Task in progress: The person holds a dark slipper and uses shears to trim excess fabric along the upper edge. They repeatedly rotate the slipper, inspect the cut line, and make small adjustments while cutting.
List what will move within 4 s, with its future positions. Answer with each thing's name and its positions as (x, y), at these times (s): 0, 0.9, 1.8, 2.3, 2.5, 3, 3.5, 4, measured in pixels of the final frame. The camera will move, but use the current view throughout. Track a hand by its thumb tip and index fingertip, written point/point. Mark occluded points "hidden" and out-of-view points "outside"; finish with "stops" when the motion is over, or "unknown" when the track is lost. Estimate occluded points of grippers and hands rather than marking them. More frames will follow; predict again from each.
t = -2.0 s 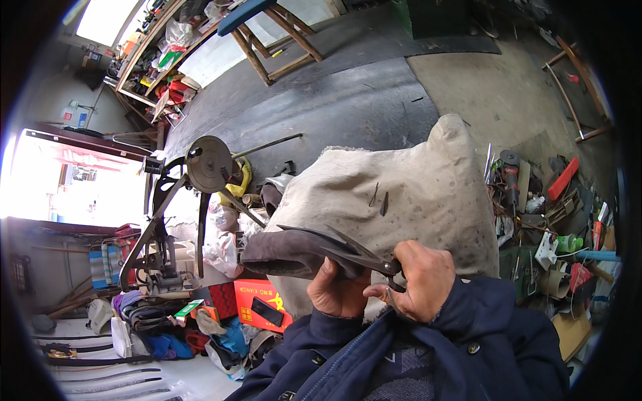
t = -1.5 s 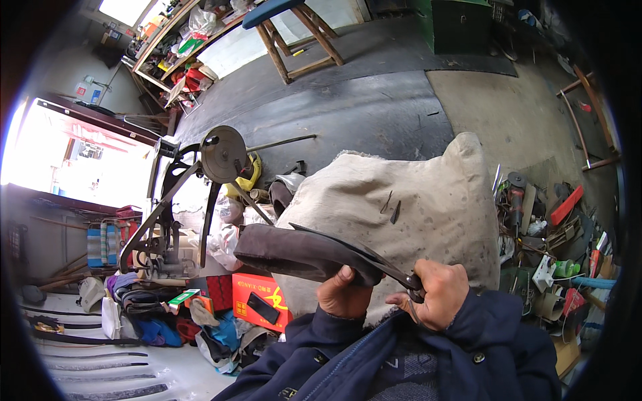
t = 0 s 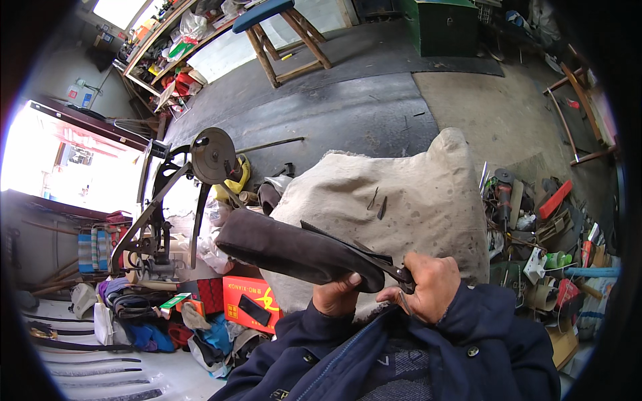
dark slipper: (296, 251) (304, 249) (304, 250) (301, 252) (301, 254) (306, 252) (309, 252) (305, 260)
large metal shears: (396, 273) (405, 263) (396, 271) (409, 260) (401, 268) stops
left hand: (352, 280)/(354, 251) (355, 284)/(355, 258) (361, 286)/(362, 257) (363, 289)/(358, 264) (369, 290)/(365, 267) (381, 287)/(377, 273) (379, 294)/(376, 273) (372, 298)/(369, 279)
right hand: (376, 300)/(415, 278) (384, 291)/(418, 273) (377, 300)/(416, 277) (389, 292)/(424, 267) (382, 303)/(416, 271) (377, 301)/(413, 269) (376, 301)/(416, 276) (379, 300)/(417, 276)

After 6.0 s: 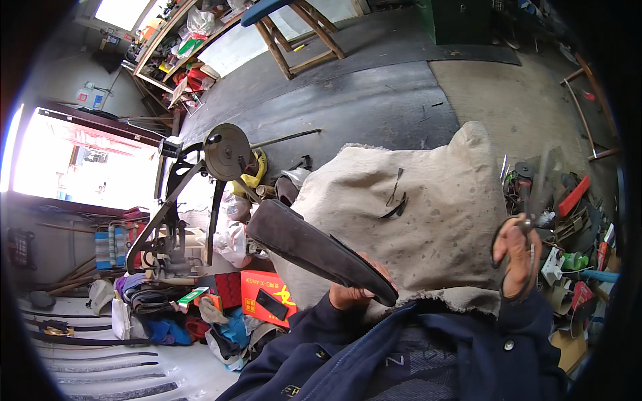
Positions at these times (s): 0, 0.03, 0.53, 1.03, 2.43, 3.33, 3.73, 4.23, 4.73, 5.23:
dark slipper: (316, 251) (315, 251) (314, 249) (312, 247) (312, 287) (340, 325) (351, 307) (365, 277) (362, 268) (370, 241)
large metal shears: (530, 221) (534, 220) (518, 278) (514, 287) hidden hidden hidden hidden hidden hidden
left hand: (366, 299)/(374, 273) (366, 299)/(373, 272) (347, 283)/(350, 254) (351, 285)/(349, 249) (366, 284)/(380, 271) (372, 277)/(368, 255) (347, 250)/(338, 236) (341, 231)/(343, 216) (337, 224)/(326, 211) (370, 274)/(354, 210)
right hand: (517, 226)/(507, 233) (521, 226)/(511, 231) (506, 280)/(507, 294) (506, 300)/(513, 300) (353, 310)/(343, 278) (381, 309)/(349, 293) (387, 276)/(373, 244) (367, 240)/(355, 236) (364, 256)/(353, 229) (380, 262)/(380, 232)

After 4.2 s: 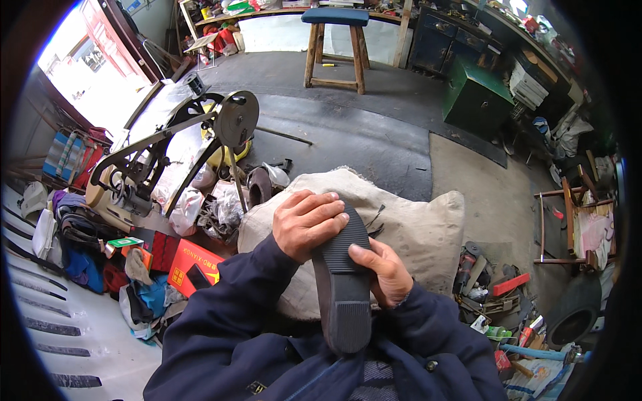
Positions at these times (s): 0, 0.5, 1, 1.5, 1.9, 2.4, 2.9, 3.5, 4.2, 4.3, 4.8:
dark slipper: (343, 276) (347, 265) (362, 245) (351, 258) (207, 192) (184, 215) (203, 211) (158, 205) (258, 192) (274, 200) (305, 214)
beige canvas cloth: (381, 233) (381, 233) (381, 233) (381, 233) (381, 233) (381, 233) (351, 215) (359, 165) (358, 272) (358, 272) (370, 286)
left hand: (335, 229)/(346, 217) (335, 222)/(339, 206) (359, 270)/(354, 216) (353, 266)/(351, 234) (168, 187)/(163, 167) (149, 212)/(140, 190) (170, 204)/(164, 188) (112, 206)/(113, 186) (209, 174)/(212, 153) (235, 177)/(238, 156) (287, 189)/(282, 170)
right hand: (359, 243)/(341, 239) (356, 255)/(348, 231) (363, 265)/(370, 241) (355, 279)/(363, 242) (359, 281)/(356, 255) (296, 303)/(300, 275) (387, 189)/(385, 185) (365, 197)/(355, 166) (405, 317)/(419, 286) (428, 324)/(436, 300) (444, 350)/(441, 340)

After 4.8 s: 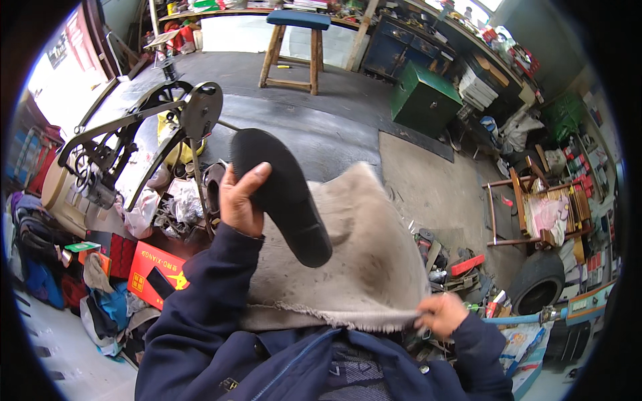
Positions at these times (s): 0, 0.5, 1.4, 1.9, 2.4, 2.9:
dark slipper: (281, 193) (318, 235) (327, 211) (368, 217) (370, 244) (385, 249)
beige canvas cloth: (346, 261) (296, 223) stops
left hand: (265, 169)/(258, 152) (307, 202)/(305, 191) (334, 206)/(323, 185) (391, 259)/(365, 216) (342, 262)/(340, 234) (349, 238)/(358, 219)
right hand: (422, 320)/(416, 311) (354, 226)/(345, 220) (348, 238)/(352, 205) (357, 253)/(377, 216) (378, 250)/(385, 231) (389, 255)/(397, 234)

